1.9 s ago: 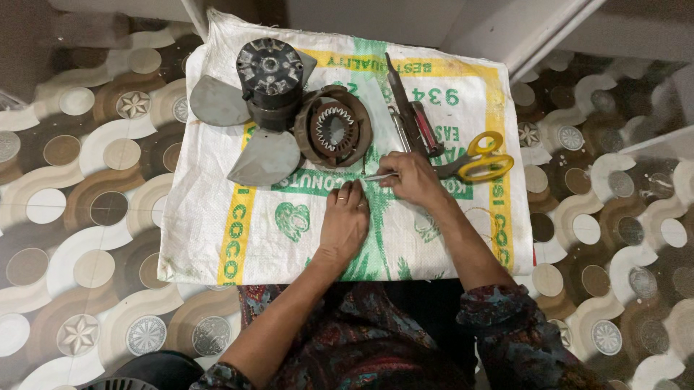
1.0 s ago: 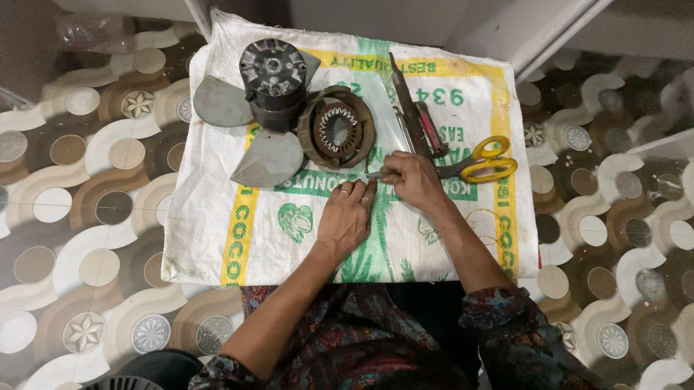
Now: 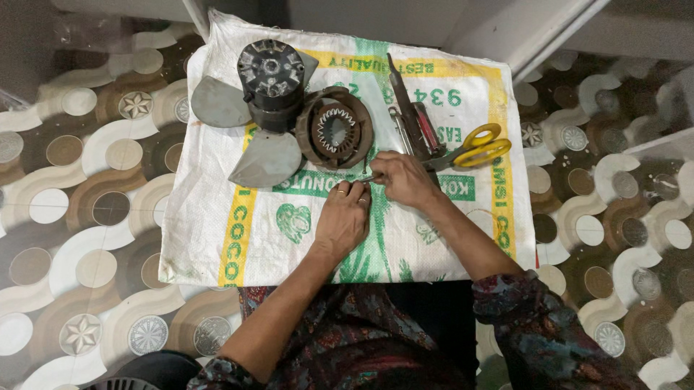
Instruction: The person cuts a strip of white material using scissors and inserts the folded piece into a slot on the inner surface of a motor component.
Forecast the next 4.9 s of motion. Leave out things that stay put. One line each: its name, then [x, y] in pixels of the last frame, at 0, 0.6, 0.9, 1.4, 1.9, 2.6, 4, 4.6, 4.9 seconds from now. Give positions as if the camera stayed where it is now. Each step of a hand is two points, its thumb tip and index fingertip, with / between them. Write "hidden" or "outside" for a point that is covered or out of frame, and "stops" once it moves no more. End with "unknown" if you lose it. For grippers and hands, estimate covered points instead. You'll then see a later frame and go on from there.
yellow-handled scissors: [447, 160] [449, 169] [448, 172] [448, 175] [448, 161] [448, 160] [458, 166] stops
small white strip: [362, 179] [361, 178] [360, 176] [359, 177] [360, 174] [363, 170] hidden hidden [381, 129]
left hand: [363, 210]/[364, 195] [365, 210]/[365, 198] [364, 210]/[364, 197] [365, 207]/[362, 193] [367, 199]/[360, 189] [366, 197]/[361, 172] [365, 197]/[363, 168] [371, 173]/[367, 150] [373, 127]/[373, 119]
right hand: [380, 178]/[384, 176] [377, 177]/[381, 174] [375, 176]/[379, 174] [375, 171]/[379, 174] [392, 170]/[383, 178] [389, 175]/[383, 176] [372, 181]/[362, 162] [378, 173]/[377, 166] [375, 142]/[379, 132]

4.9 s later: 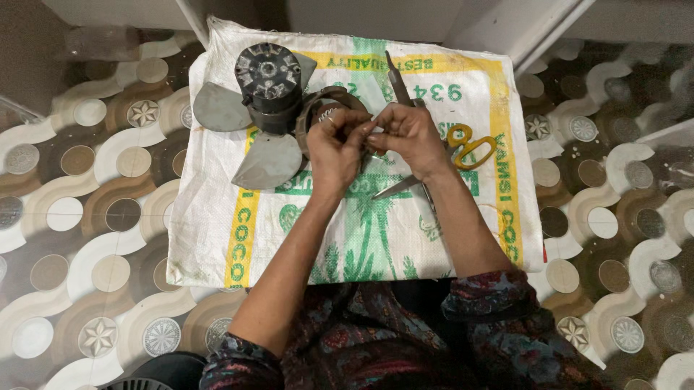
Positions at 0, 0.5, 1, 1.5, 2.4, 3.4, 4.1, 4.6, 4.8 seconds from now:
small white strip: [375, 127] [368, 134] [367, 136] [369, 134] [368, 134] [362, 147] [361, 144] [363, 157] [363, 158]
left hand: [368, 125]/[367, 117] [364, 123]/[362, 127] [365, 133]/[365, 132] [365, 131]/[364, 133] [366, 133]/[364, 132] [363, 147]/[355, 143] [357, 134]/[359, 135] [365, 144]/[365, 149] [361, 141]/[361, 145]
right hand: [371, 140]/[374, 130] [372, 133]/[371, 128] [370, 133]/[372, 132] [372, 133]/[372, 132] [372, 132]/[372, 134] [369, 148]/[372, 147] [367, 138]/[368, 137] [376, 151]/[376, 150] [370, 151]/[374, 150]

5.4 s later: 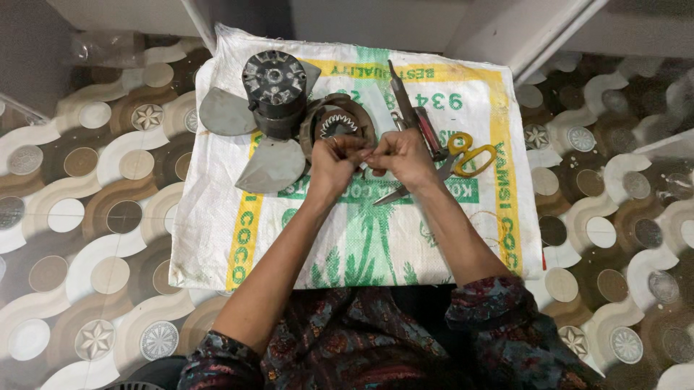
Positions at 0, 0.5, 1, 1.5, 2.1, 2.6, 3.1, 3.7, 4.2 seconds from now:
left hand: [368, 150]/[368, 150] [363, 141]/[363, 146] [365, 147]/[365, 157] [359, 140]/[360, 155] [363, 145]/[365, 157] [354, 152]/[357, 151] [358, 149]/[355, 141] [367, 151]/[366, 154] [365, 170]/[365, 164]

